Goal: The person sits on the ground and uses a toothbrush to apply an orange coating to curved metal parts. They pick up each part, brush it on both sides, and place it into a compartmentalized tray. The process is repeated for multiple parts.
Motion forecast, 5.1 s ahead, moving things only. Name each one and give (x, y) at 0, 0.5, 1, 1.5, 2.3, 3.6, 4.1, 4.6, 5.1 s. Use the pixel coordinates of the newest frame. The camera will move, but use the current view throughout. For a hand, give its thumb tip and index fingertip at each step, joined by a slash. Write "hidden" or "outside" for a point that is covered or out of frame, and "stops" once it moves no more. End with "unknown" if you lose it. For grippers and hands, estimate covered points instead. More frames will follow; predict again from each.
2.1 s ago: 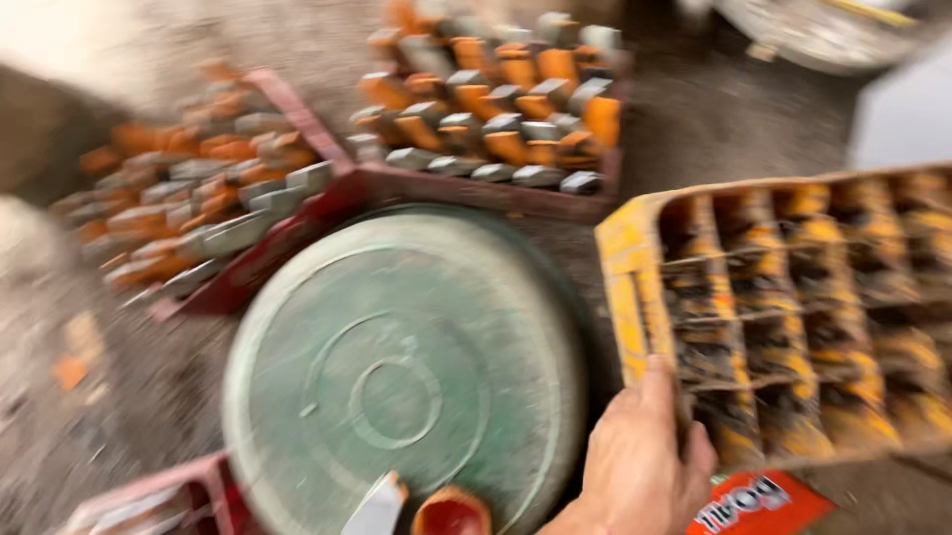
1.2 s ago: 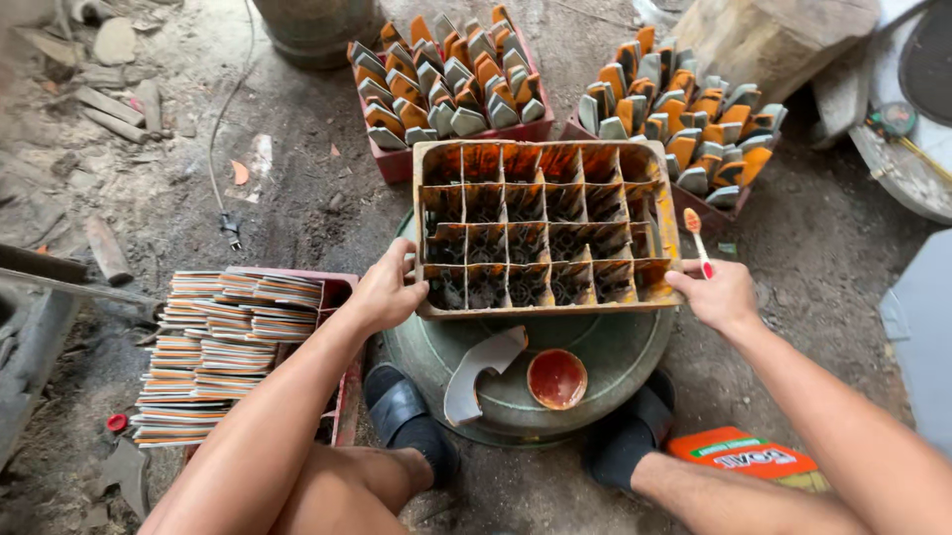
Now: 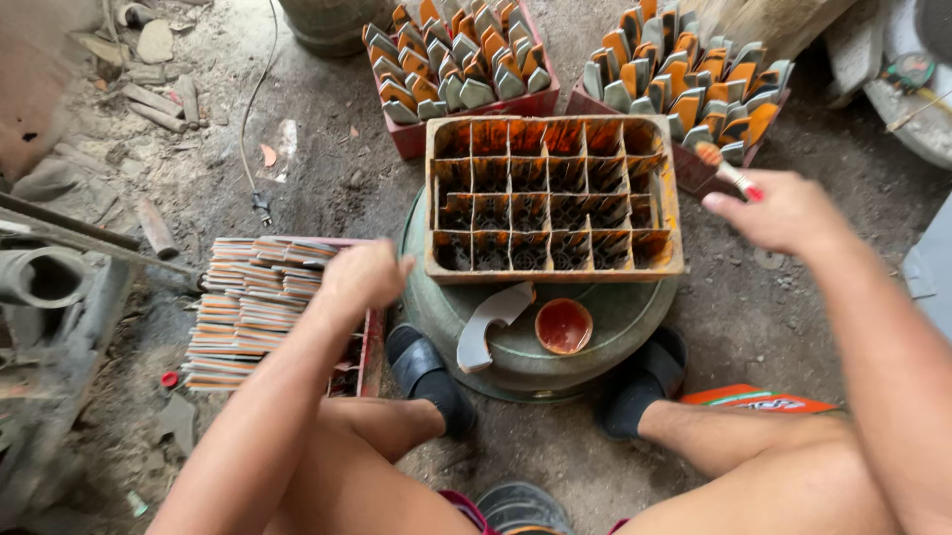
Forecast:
white and red toothbrush: (736, 178) (588, 328) (591, 330) (633, 320) (616, 315) (575, 300) (640, 314) (629, 326) (677, 333)
stack of curved grey metal parts: (486, 314) (482, 307) (479, 311) (474, 311) (474, 309) (443, 346) (493, 322) (535, 333) (461, 334)
dark orange-stained curved piece: hidden hidden hidden hidden hidden hidden (526, 335) (583, 342) (627, 312)
left hand: (416, 260)/(387, 259) (477, 336)/(458, 313) (475, 339)/(450, 317) (474, 326)/(454, 320) (482, 328)/(460, 319) (445, 376)/(439, 387) (487, 359)/(498, 368) (550, 348)/(531, 348) (483, 352)/(455, 339)
right hand: (707, 204)/(723, 182) (542, 360)/(600, 308) (551, 348)/(595, 312) (653, 343)/(652, 327) (611, 329)/(620, 317) (547, 322)/(568, 321) (609, 312)/(614, 338) (592, 333)/(591, 334) (662, 315)/(655, 313)

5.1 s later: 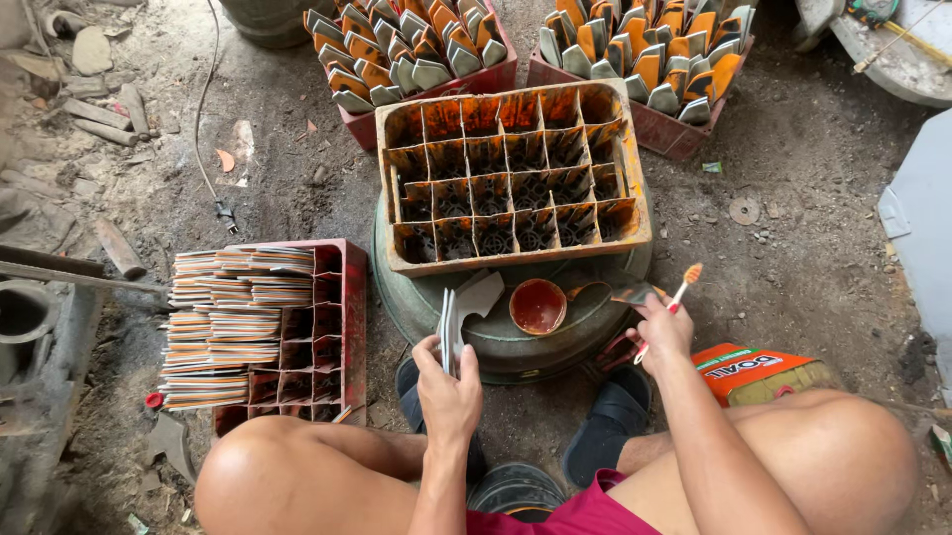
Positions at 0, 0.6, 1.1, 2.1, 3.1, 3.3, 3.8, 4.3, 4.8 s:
white and red toothbrush: (669, 309) (557, 312) (573, 320) (551, 327) (643, 247) (551, 262) (546, 204) (560, 192) (566, 202)
stack of curved grey metal parts: (449, 331) (532, 349) (532, 382) (374, 274) (424, 248) (452, 252) (467, 241) stops
left hand: (467, 347)/(439, 337) (523, 389)/(526, 375) (532, 415)/(522, 413) (364, 316)/(398, 328) (409, 291)/(448, 308) (439, 285)/(474, 306) (452, 288)/(484, 306) (451, 292)/(482, 308) (437, 297)/(474, 314)
right hand: (652, 292)/(646, 291) (529, 332)/(531, 284) (559, 332)/(551, 303) (562, 335)/(554, 323) (659, 272)/(637, 232) (560, 282)/(553, 243) (552, 242)/(543, 204) (565, 233)/(559, 192) (587, 235)/(576, 200)

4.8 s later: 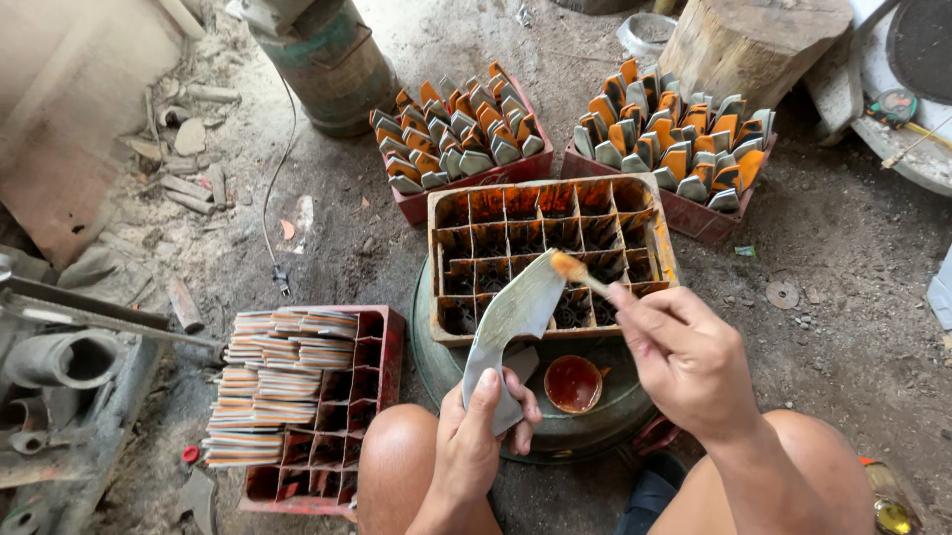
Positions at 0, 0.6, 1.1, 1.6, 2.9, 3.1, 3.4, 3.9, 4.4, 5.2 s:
white and red toothbrush: (605, 291) (567, 358) (521, 389) (522, 381) (675, 232) (672, 248) (621, 286) (638, 278) (645, 263) (624, 271)
stack of curved grey metal parts: (507, 321) (493, 320) (504, 330) (507, 329) (490, 305) (537, 308) (554, 317) stops
left hand: (483, 371)/(516, 389) (475, 370)/(507, 386) (420, 391)/(515, 396) (412, 390)/(512, 394) (445, 351)/(505, 368) (522, 366)/(497, 331) (536, 377)/(513, 336) stops
right hand: (626, 322)/(615, 291) (600, 375)/(576, 345) (562, 410)/(524, 385) (560, 399)/(529, 370) (680, 257)/(682, 218) (692, 275)/(680, 241) (650, 311)/(630, 284) (670, 314)/(645, 283) (670, 292)/(654, 265) (641, 302)/(627, 269)

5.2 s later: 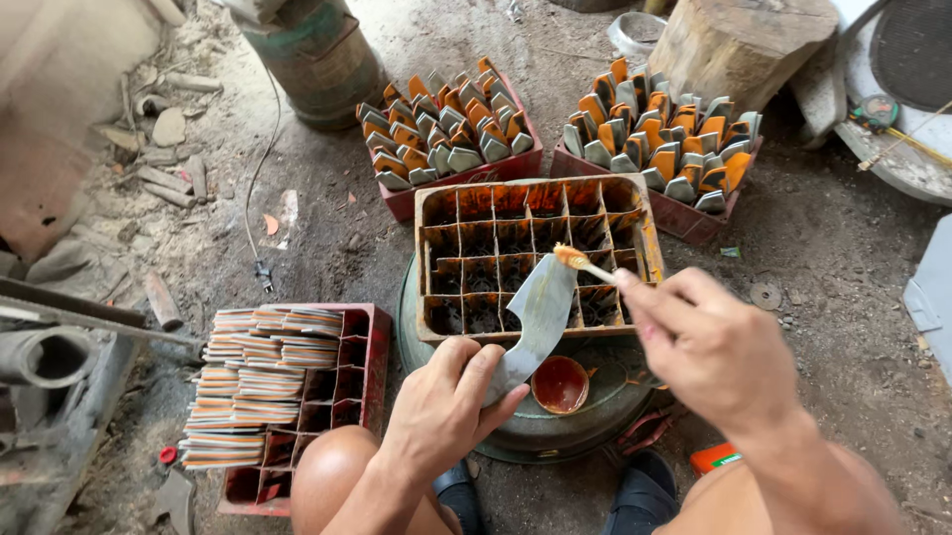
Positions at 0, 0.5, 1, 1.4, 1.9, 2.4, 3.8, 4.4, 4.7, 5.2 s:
white and red toothbrush: (611, 279) (558, 320) (624, 271) (605, 287) (563, 339) (533, 386) (643, 293) (600, 334) (595, 331) (582, 409)
stack of curved grey metal parts: (538, 322) (528, 322) (530, 316) (530, 320) (522, 322) (507, 313) (534, 334) (541, 341) (491, 330) (448, 317)
left hand: (522, 390)/(496, 347) (519, 386)/(491, 344) (517, 387)/(489, 342) (518, 386)/(487, 344) (513, 386)/(477, 346) (472, 384)/(438, 311) (478, 397)/(467, 313) (569, 432)/(548, 330) (527, 365)/(511, 332) (479, 350)/(468, 315)
right hand: (628, 312)/(614, 278) (587, 348)/(563, 314) (634, 303)/(623, 269) (634, 315)/(619, 283) (597, 373)/(569, 342) (582, 403)/(542, 370) (612, 348)/(631, 308) (544, 373)/(578, 372) (595, 365)/(612, 333) (594, 419)/(587, 404)

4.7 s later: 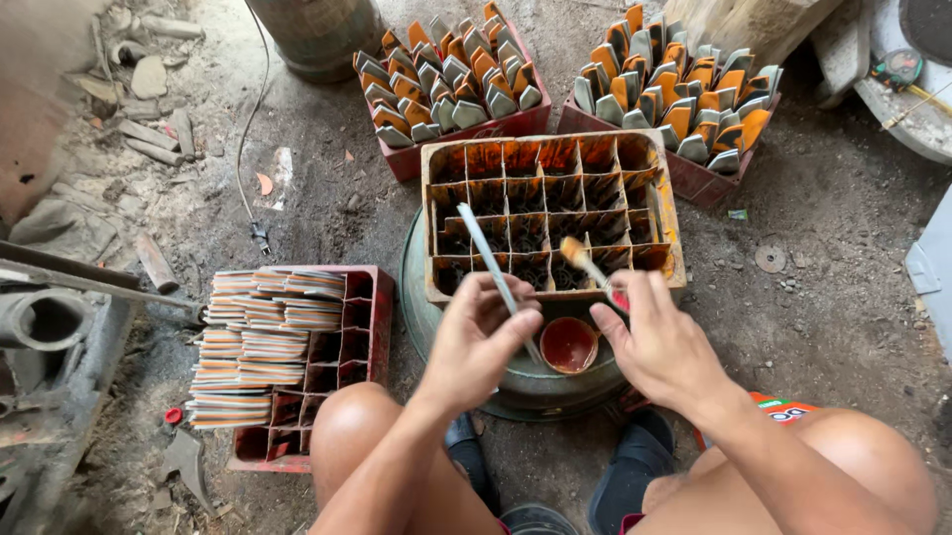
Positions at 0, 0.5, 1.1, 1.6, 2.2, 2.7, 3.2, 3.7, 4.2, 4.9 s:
white and red toothbrush: (604, 282) (583, 363) (564, 399) (597, 304) (611, 243) (600, 269) (597, 255) (640, 254) (587, 330) (606, 306)
stack of curved grey metal parts: (498, 279) (454, 266) (453, 266) (538, 322) (536, 326) (531, 325) (518, 313) (524, 305) (527, 319) (535, 321)
left hand: (536, 314)/(519, 282) (487, 299)/(474, 265) (475, 289)/(473, 263) (527, 350)/(560, 318) (528, 371)/(556, 334) (527, 368)/(553, 329) (520, 364)/(541, 322) (533, 366)/(538, 316) (491, 345)/(511, 308) (485, 343)/(515, 309)
right hand: (602, 317)/(620, 285) (595, 374)/(588, 359) (578, 391)/(564, 398) (612, 325)/(598, 291) (623, 284)/(614, 246) (617, 296)/(608, 251) (607, 301)/(603, 259) (653, 282)/(646, 246) (615, 342)/(592, 316) (626, 313)/(608, 289)

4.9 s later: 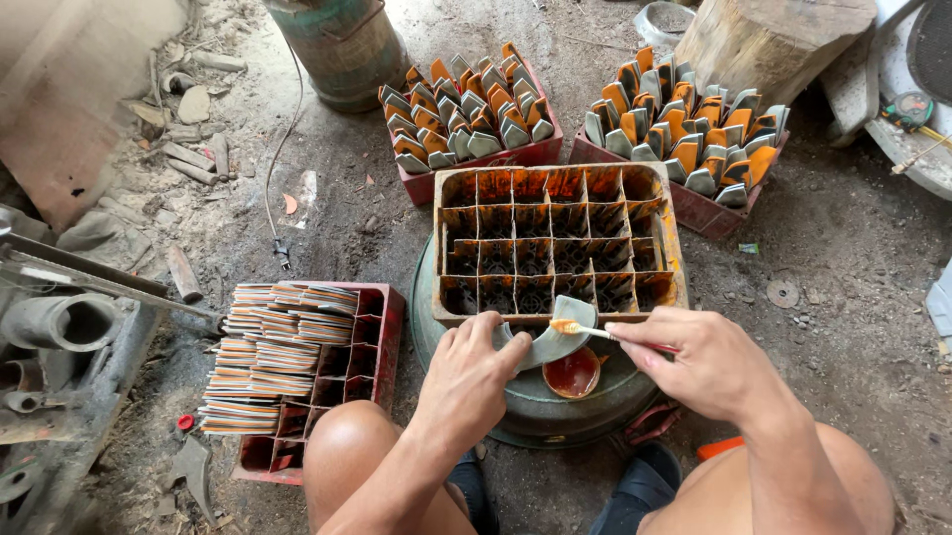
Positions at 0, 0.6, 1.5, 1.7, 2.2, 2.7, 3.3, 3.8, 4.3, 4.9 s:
white and red toothbrush: (610, 334) (582, 345) (620, 278) (574, 339) (636, 317) (682, 291) (713, 272) (727, 288) (721, 306) (777, 304)
stack of curved grey metal parts: (540, 346) (526, 342) (531, 334) (527, 338) (581, 378) (593, 362) (427, 208) (444, 195) (459, 204) (474, 189)
left hand: (492, 366)/(521, 334) (492, 365)/(509, 332) (496, 364)/(507, 326) (498, 364)/(506, 322) (551, 437)/(568, 381) (540, 397)/(537, 323) (391, 221)/(374, 211) (432, 194)/(409, 194) (459, 206)/(440, 191) (529, 234)/(523, 217)
right hand: (629, 343)/(611, 319) (610, 357)/(592, 329) (624, 308)/(615, 287) (602, 347)/(584, 325) (628, 370)/(595, 306) (679, 320)/(634, 291) (698, 279)/(671, 258) (699, 305)/(686, 280) (690, 322)/(683, 293) (738, 325)/(736, 284)

